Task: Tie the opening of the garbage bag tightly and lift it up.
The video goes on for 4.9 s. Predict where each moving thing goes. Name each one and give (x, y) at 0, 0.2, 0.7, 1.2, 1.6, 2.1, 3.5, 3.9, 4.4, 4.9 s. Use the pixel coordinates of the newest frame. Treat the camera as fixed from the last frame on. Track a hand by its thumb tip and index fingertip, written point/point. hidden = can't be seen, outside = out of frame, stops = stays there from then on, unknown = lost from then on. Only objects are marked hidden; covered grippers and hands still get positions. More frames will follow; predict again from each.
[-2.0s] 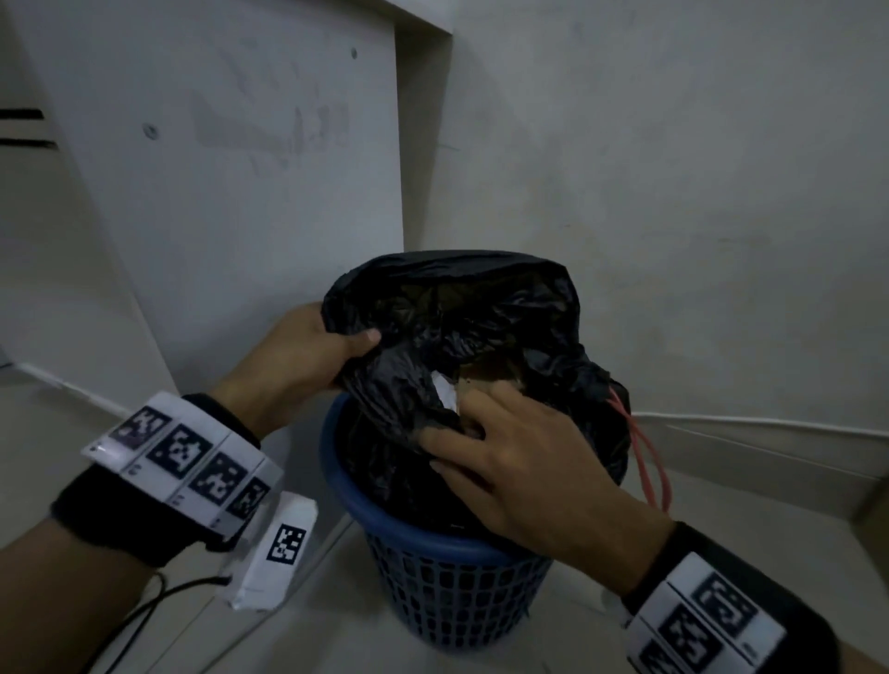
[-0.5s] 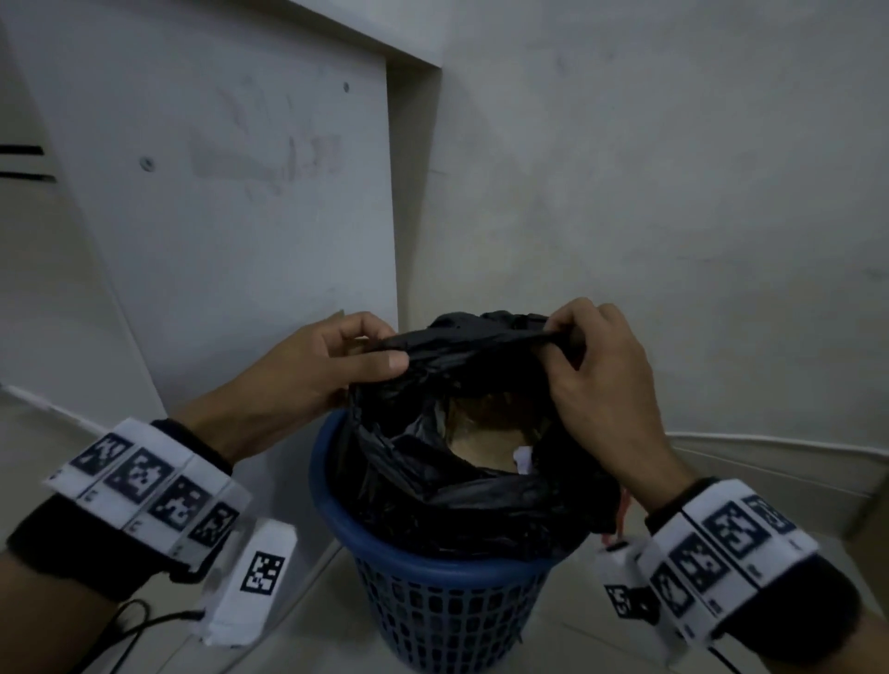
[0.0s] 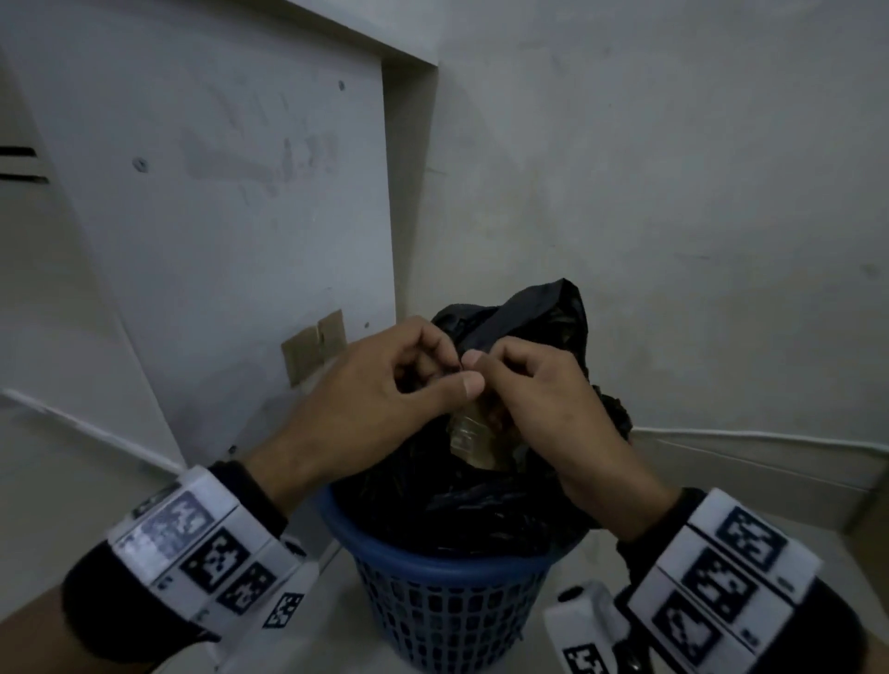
full black garbage bag with red drawstring: (472, 438) (471, 438) (475, 436) (446, 452) (445, 441) (442, 450) (457, 449) (464, 432) (470, 439) (478, 450)
left hand: (486, 382)/(462, 370) (465, 363)/(460, 381) (464, 345)/(457, 358) (416, 297)/(430, 314) (325, 258)/(334, 274) (443, 302)/(483, 317) (392, 336)/(409, 343) (371, 308)/(391, 321) (455, 328)/(479, 358) (516, 358)/(532, 366)
right hand: (466, 349)/(482, 393) (477, 341)/(483, 387) (472, 340)/(478, 383) (378, 345)/(402, 280) (444, 394)/(437, 393) (401, 372)/(389, 380) (439, 400)/(441, 389) (515, 358)/(505, 346) (533, 396)/(550, 432) (507, 339)/(491, 351)

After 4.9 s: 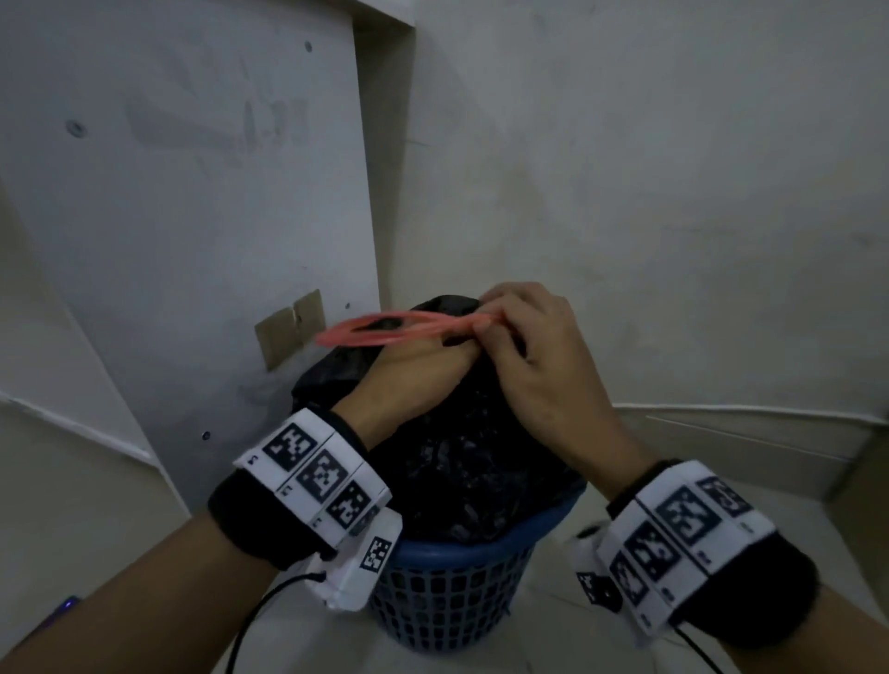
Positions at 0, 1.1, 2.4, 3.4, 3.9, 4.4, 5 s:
full black garbage bag with red drawstring: (456, 431) (452, 440) (455, 411) (474, 425) (461, 425) (471, 424) (471, 429)
left hand: (495, 335)/(512, 342) (485, 353)/(477, 320) (342, 287)/(326, 318) (514, 343)/(515, 360) (469, 297)/(496, 306) (478, 328)/(498, 324) (496, 352)/(492, 360)
right hand: (484, 315)/(469, 328) (499, 339)/(507, 353) (563, 342)/(585, 382) (504, 309)/(489, 294) (466, 330)/(463, 329) (514, 312)/(510, 356) (496, 363)/(508, 384)

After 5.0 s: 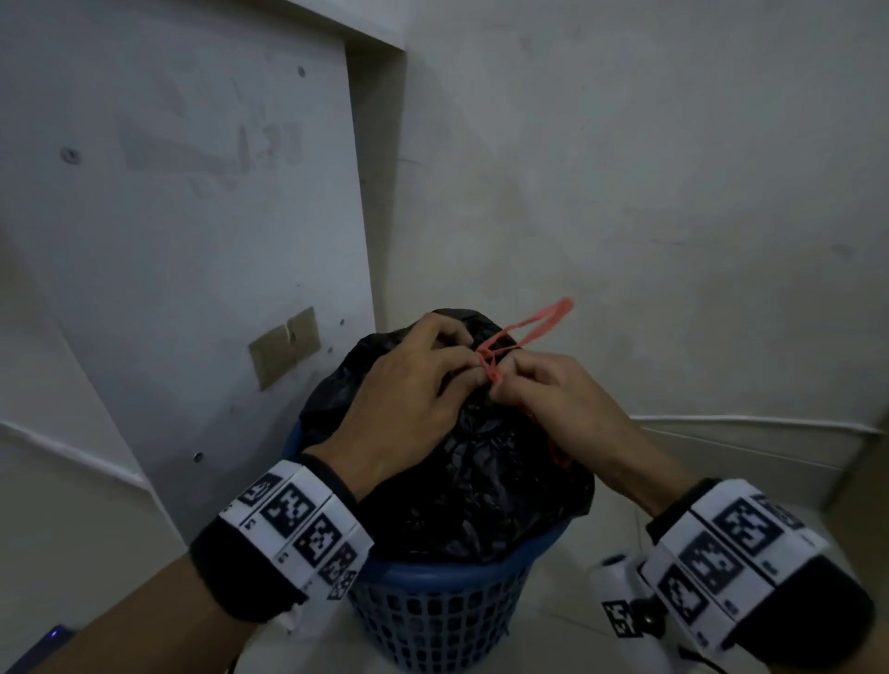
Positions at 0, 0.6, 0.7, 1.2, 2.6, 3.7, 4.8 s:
full black garbage bag with red drawstring: (465, 447) (458, 435) (460, 434) (446, 447) (444, 452) (422, 412) (391, 405)
left hand: (489, 369)/(486, 377) (417, 360)/(409, 385) (439, 365)/(428, 376) (461, 371)/(459, 395) (424, 363)/(430, 399) (368, 354)/(358, 350) (330, 380)/(319, 456)
right hand: (489, 381)/(501, 402) (553, 362)/(554, 392) (564, 348)/(562, 375) (455, 409)/(442, 343) (436, 419)/(437, 401) (389, 460)/(405, 411) (430, 415)/(443, 392)

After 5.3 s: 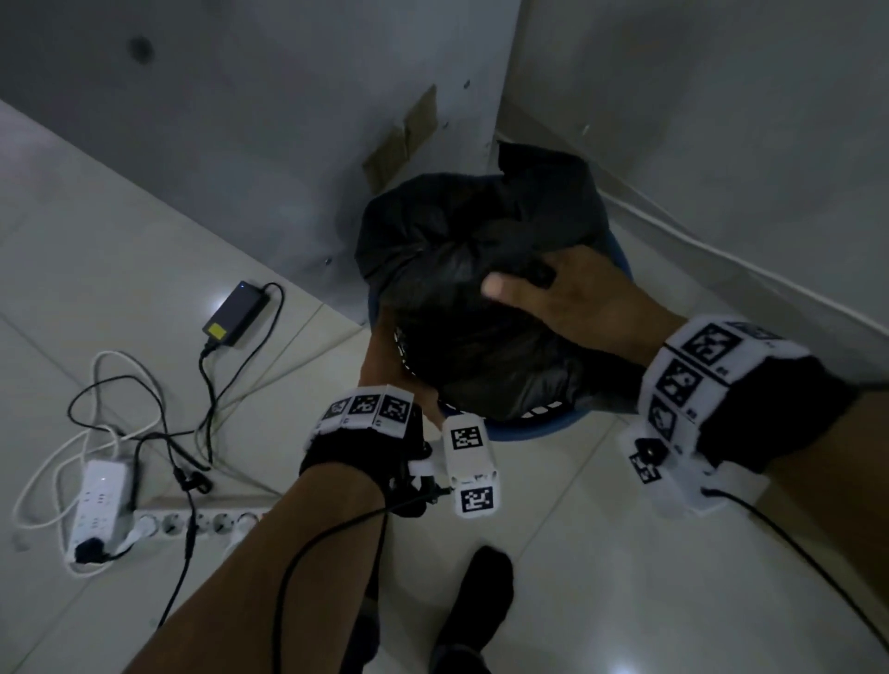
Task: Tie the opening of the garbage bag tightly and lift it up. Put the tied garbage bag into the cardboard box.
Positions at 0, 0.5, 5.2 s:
full black garbage bag with red drawstring: (486, 278) (552, 218) hidden
right hand: (482, 283)/(480, 276) (659, 67)/(604, 143) unknown

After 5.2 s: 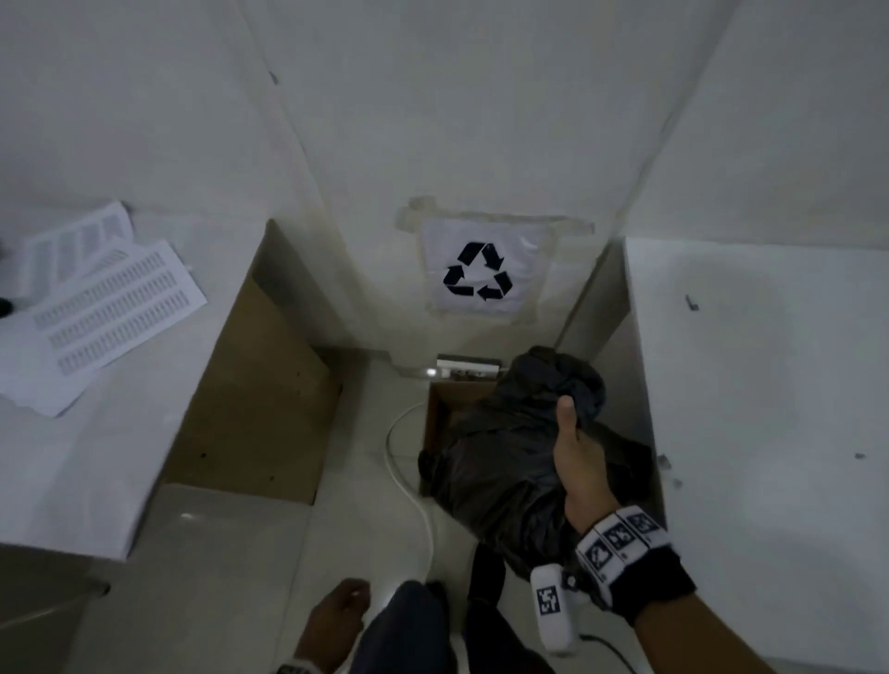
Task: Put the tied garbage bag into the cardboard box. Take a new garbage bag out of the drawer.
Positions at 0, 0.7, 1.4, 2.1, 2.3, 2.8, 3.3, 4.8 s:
open brown cardboard box: (451, 410) (451, 410) (486, 426) (464, 427) (463, 430) (471, 435) (471, 435) hidden

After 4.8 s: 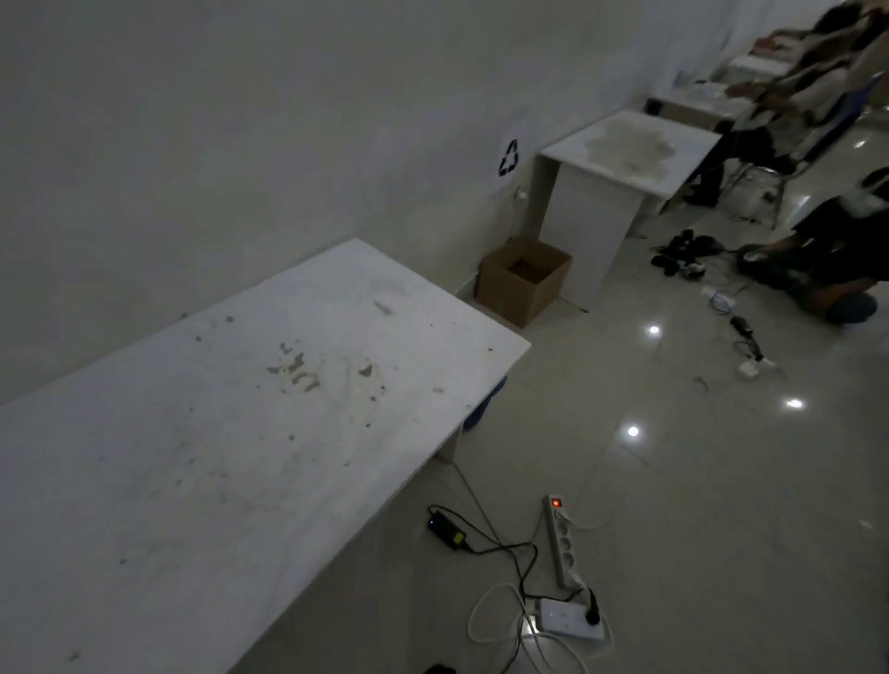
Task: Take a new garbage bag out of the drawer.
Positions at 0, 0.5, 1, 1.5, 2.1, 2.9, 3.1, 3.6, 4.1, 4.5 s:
white desk drawer: hidden (451, 439) (451, 439) (451, 439) (432, 409) (481, 446) (478, 443) (491, 456) stops
folded new black garbage bag: hidden hidden hidden hidden hidden hidden hidden (459, 445) (469, 444) (476, 452)

